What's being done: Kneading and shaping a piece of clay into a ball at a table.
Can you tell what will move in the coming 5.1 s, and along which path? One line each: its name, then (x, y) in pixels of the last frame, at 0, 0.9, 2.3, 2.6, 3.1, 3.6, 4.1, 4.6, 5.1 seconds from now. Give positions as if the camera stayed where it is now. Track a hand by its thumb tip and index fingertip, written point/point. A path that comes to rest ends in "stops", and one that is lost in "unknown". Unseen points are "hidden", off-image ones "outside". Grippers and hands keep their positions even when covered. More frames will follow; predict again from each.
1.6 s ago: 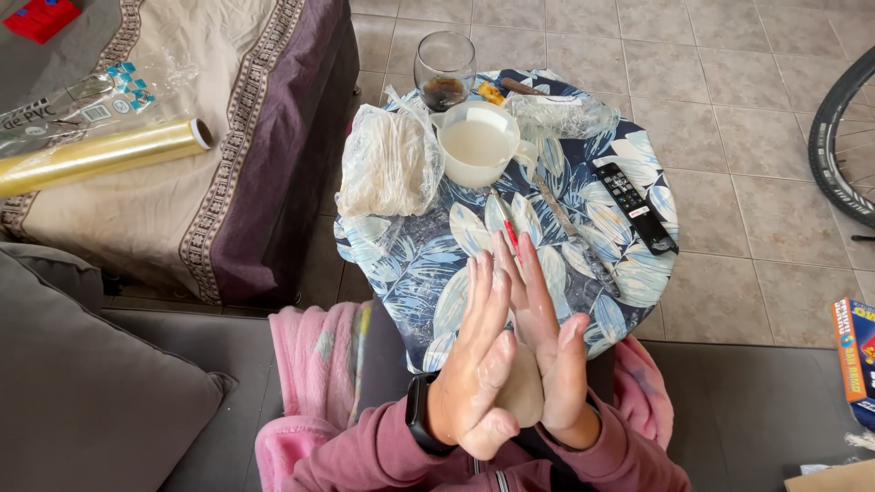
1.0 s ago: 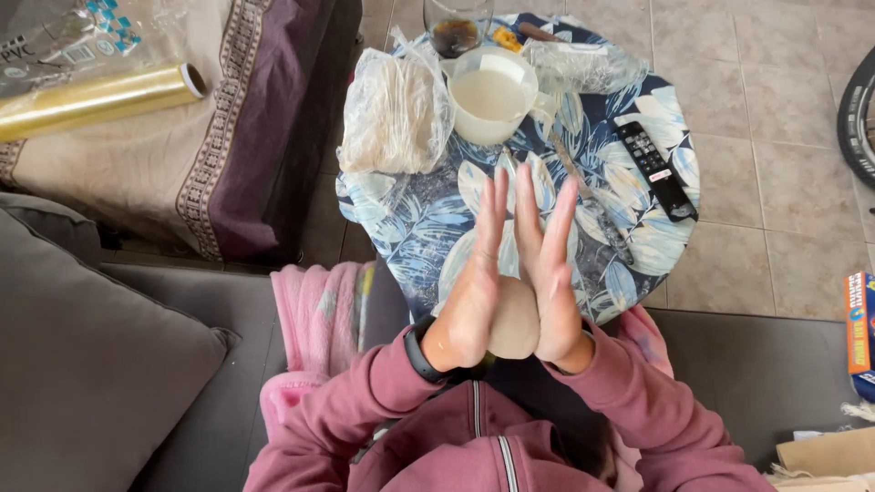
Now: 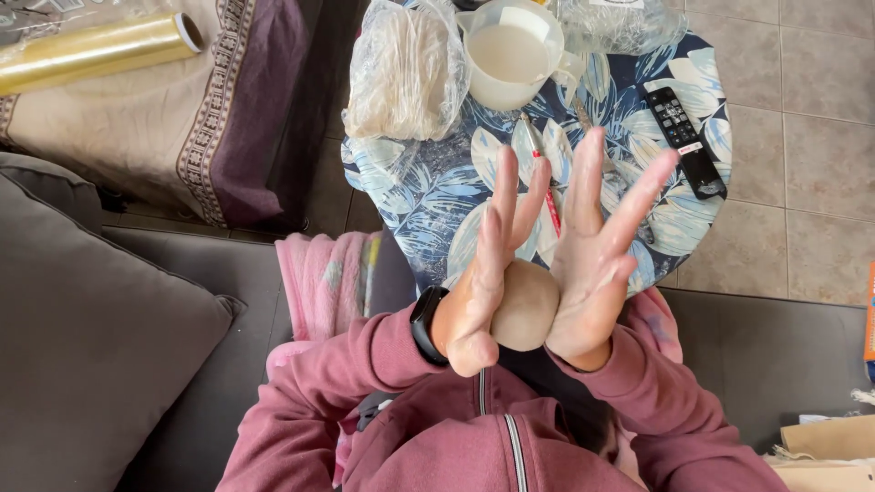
beige lump of clay: (524, 305) (535, 248) (497, 228) (500, 226) (509, 202) (495, 216) (485, 226) (478, 230) (478, 230)
left hand: (491, 343)/(500, 218) (551, 265)/(561, 158) (517, 269)/(496, 188) (475, 226)/(466, 181) (451, 226)/(474, 155) (472, 244)/(459, 184) (490, 268)/(463, 170) (464, 276)/(383, 177) (407, 241)/(352, 184)
right hand: (632, 262)/(654, 158) (562, 219)/(529, 196) (546, 241)/(531, 185) (558, 214)/(528, 178) (564, 244)/(526, 152) (464, 258)/(457, 195) (532, 213)/(511, 159) (446, 192)/(426, 106) (437, 191)/(414, 117)

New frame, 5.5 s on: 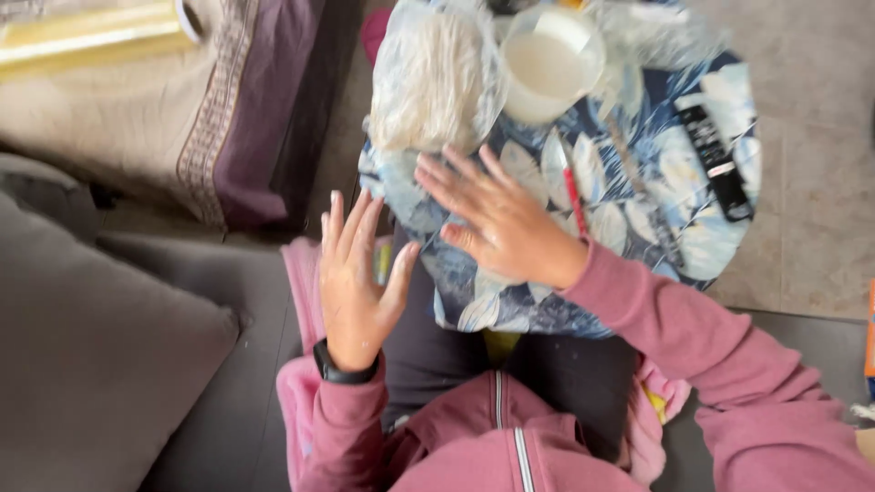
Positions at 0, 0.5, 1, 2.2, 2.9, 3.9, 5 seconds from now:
beige lump of clay: hidden hidden hidden (503, 233) (464, 209) (517, 217) (535, 241)
left hand: (420, 246)/(381, 197) (416, 241)/(381, 198) (405, 237)/(374, 198) (522, 276)/(499, 181) (473, 226)/(459, 164) (461, 171)/(494, 157) (469, 246)/(472, 175)
right hand: (442, 232)/(417, 170) (433, 229)/(411, 170) (444, 209)/(428, 155) (548, 211)/(529, 179) (573, 238)/(535, 180) (607, 194)/(545, 159) (563, 229)/(565, 182)

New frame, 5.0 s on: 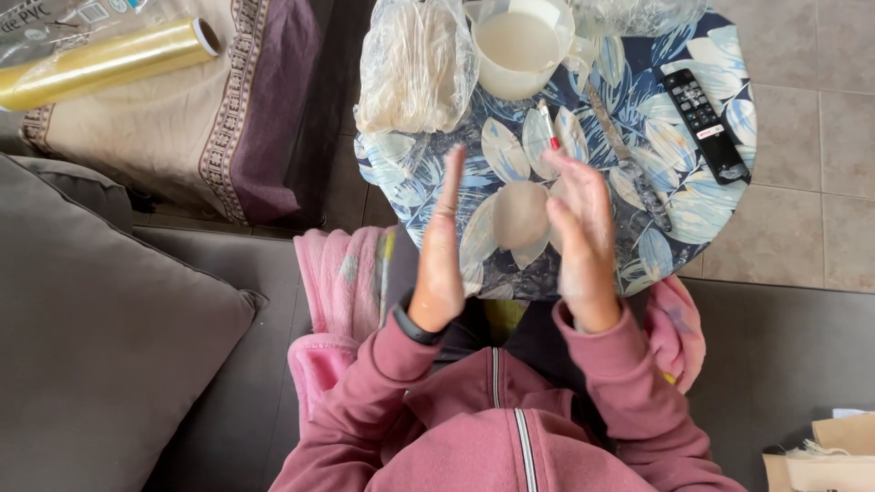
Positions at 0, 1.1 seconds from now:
beige lump of clay: (521, 216) (561, 222)
left hand: (447, 219)/(454, 153) (515, 183)/(538, 151)
right hand: (547, 203)/(551, 157) (626, 189)/(575, 168)

